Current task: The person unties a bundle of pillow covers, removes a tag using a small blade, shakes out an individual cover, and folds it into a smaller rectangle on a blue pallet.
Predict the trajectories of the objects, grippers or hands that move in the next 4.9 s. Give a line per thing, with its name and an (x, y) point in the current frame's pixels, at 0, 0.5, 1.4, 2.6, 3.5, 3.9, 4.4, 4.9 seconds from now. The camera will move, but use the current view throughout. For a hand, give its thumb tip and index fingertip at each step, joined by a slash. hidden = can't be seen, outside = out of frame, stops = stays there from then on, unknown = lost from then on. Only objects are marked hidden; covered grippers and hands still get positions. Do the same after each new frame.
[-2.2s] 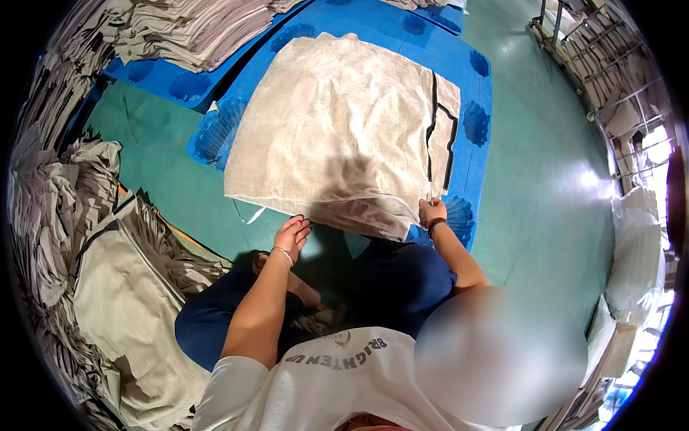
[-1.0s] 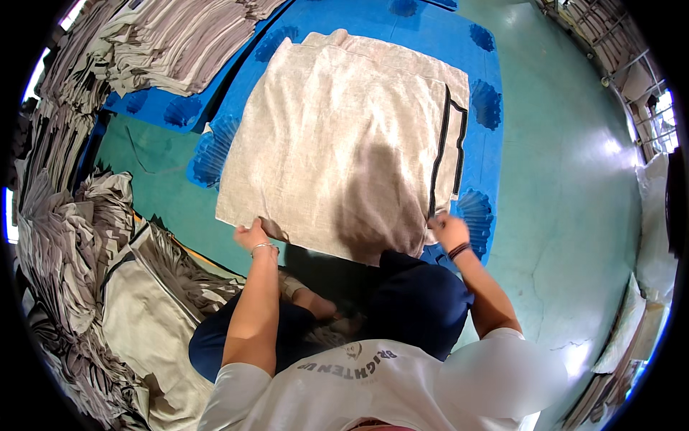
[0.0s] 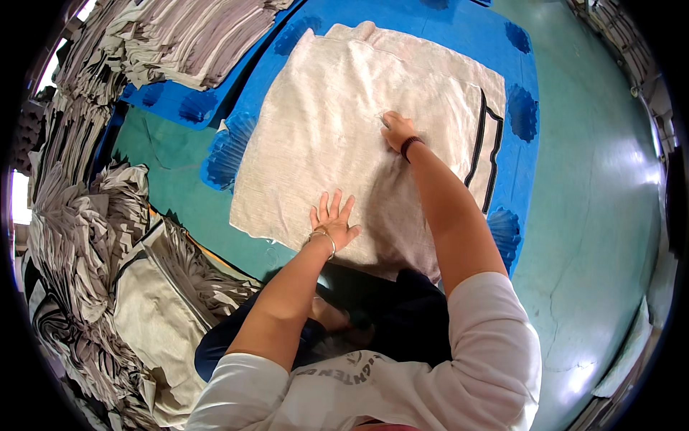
beige fabric cover with black lining and zipper: (364, 151) (373, 150) (384, 154) (388, 154) (386, 163) (377, 155) (377, 153) (366, 152)
small metal thread snips: hidden hidden (479, 243) (472, 252) (469, 250) (473, 242) (469, 228) (465, 211)
right hand: (386, 130)/(384, 118) (386, 293)/(380, 289) (472, 256)/(470, 248) (464, 246)/(470, 250) (456, 248)/(457, 244) (461, 243)/(458, 240) (476, 215)/(452, 223) (449, 216)/(438, 222)

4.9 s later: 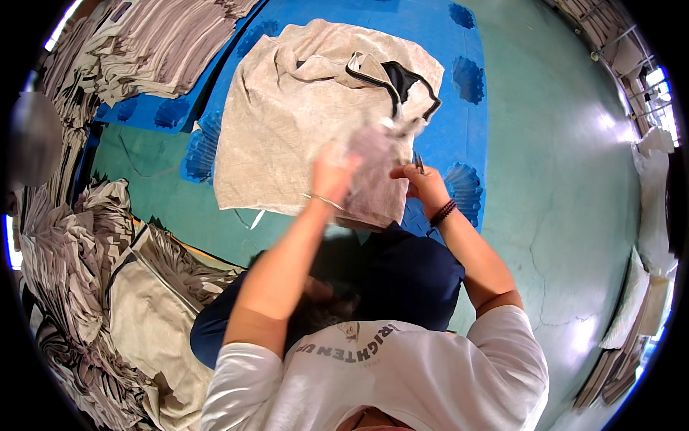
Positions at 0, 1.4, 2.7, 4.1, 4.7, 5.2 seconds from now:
beige fabric cover with black lining and zipper: (323, 124) (301, 118) (354, 165) (327, 175) (336, 147) (338, 138)
small metal thread snips: (419, 164) hidden (546, 234) hidden (308, 59) (288, 189)
left hand: (357, 157)/(350, 147) (48, 152)/(54, 147) (150, 216)/(148, 216) (159, 220)/(154, 213) (277, 118)/(265, 63) (247, 50)/(243, 32)
right hand: (405, 170)/(396, 178) (627, 68)/(617, 62) (544, 240)/(549, 235) (585, 203)/(579, 196) (287, 64)/(279, 71) (281, 203)/(280, 191)

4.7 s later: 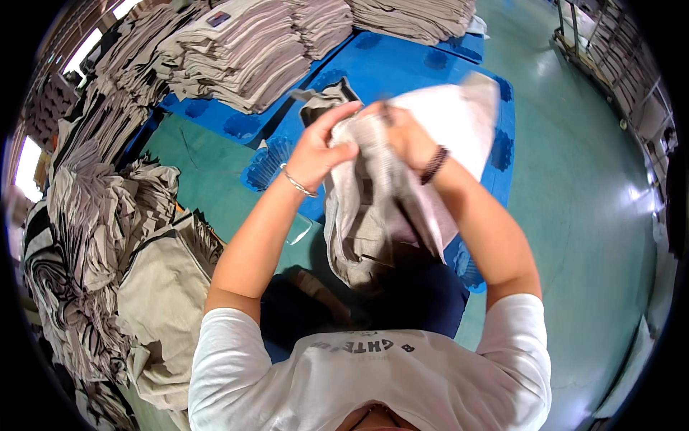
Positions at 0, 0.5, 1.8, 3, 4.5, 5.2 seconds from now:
beige fabric cover with black lining and zipper: (393, 178) (393, 174) (386, 191) (384, 205) (354, 166) (382, 122)
small metal thread snips: (385, 113) (346, 206) (327, 195) (379, 151) (447, 224) hidden
left hand: (358, 148)/(355, 108) (341, 94)/(340, 79) (313, 144)/(309, 139) (347, 163)/(355, 148) (215, 107)/(210, 107) (140, 74)/(140, 77)
right hand: (372, 113)/(363, 116) (339, 214)/(339, 206) (326, 212)/(332, 179) (364, 163)/(358, 153) (455, 212)/(451, 204) unknown

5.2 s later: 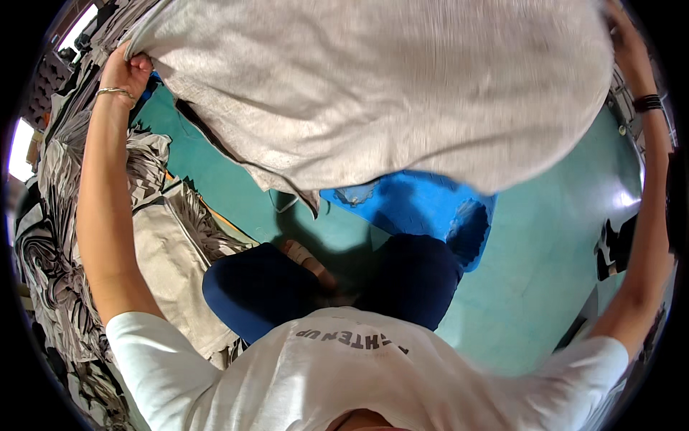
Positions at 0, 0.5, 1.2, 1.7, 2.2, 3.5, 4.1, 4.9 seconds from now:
beige fabric cover with black lining and zipper: (377, 92) (378, 84) (394, 83) (381, 159) (380, 158) (399, 170) (394, 174) (395, 174)
small metal thread snips: hidden hidden (562, 202) (537, 209) (516, 215) (438, 214) (455, 227) (468, 238)
left hand: (134, 36)/(134, 39) (207, 1)/(205, 3) (254, 121)/(248, 114) (281, 217)/(283, 213) (287, 175)/(289, 178) (375, 160)/(380, 142) (349, 184)/(354, 176) (321, 155)/(313, 154)

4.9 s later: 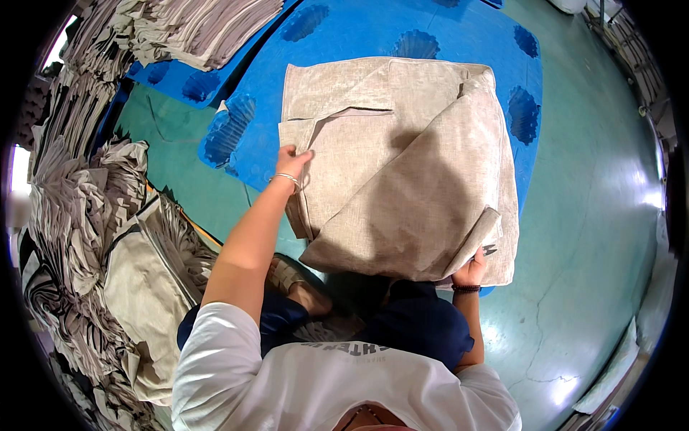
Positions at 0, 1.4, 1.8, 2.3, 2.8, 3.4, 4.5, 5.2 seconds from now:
beige fabric cover with black lining and zipper: (401, 172) (393, 171) (396, 163) (395, 170) (397, 170) (393, 126) (369, 224) (374, 221)
small metal thread snips: (488, 250) (401, 109) (375, 185) (519, 243) (518, 261) (540, 132) (497, 284) (448, 218)
left hand: (309, 151)/(299, 149) (298, 177)/(290, 171) (298, 182)/(292, 177) (281, 221)/(295, 206) (298, 212)/(314, 203) (287, 162)/(292, 164) (250, 259)/(246, 248) (387, 181)/(388, 160)
right hand: (481, 245)/(472, 233) (416, 98)/(393, 88) (363, 190)/(353, 185) (517, 247)/(518, 235) (509, 260)/(509, 262) (535, 129)/(527, 123) (484, 281)/(486, 283) (439, 211)/(444, 216)

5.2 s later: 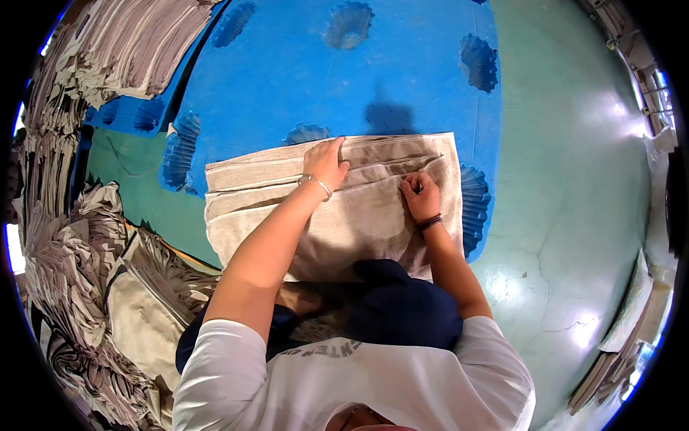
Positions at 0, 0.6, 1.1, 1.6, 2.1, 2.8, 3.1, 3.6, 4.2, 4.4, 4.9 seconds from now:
small metal thread snips: (417, 186) (411, 156) (425, 153) (439, 146) (448, 113) (413, 182) (424, 161) (366, 205) (370, 200) stops
left hand: (344, 163)/(340, 140) (374, 196)/(376, 194) (374, 192)/(375, 187) (376, 194)/(375, 190) (372, 197)/(372, 194) (333, 189)/(344, 171) (245, 184)/(247, 161) (224, 173)/(224, 161) (241, 178)/(236, 179) (234, 174)/(228, 171) (239, 169)/(230, 164)
right hand: (406, 182)/(412, 186) (414, 157)/(416, 151) (434, 159)/(435, 154) (440, 155)/(441, 149) (451, 118)/(449, 120) (420, 184)/(412, 173) (427, 161)/(423, 153) (380, 203)/(367, 196) stops

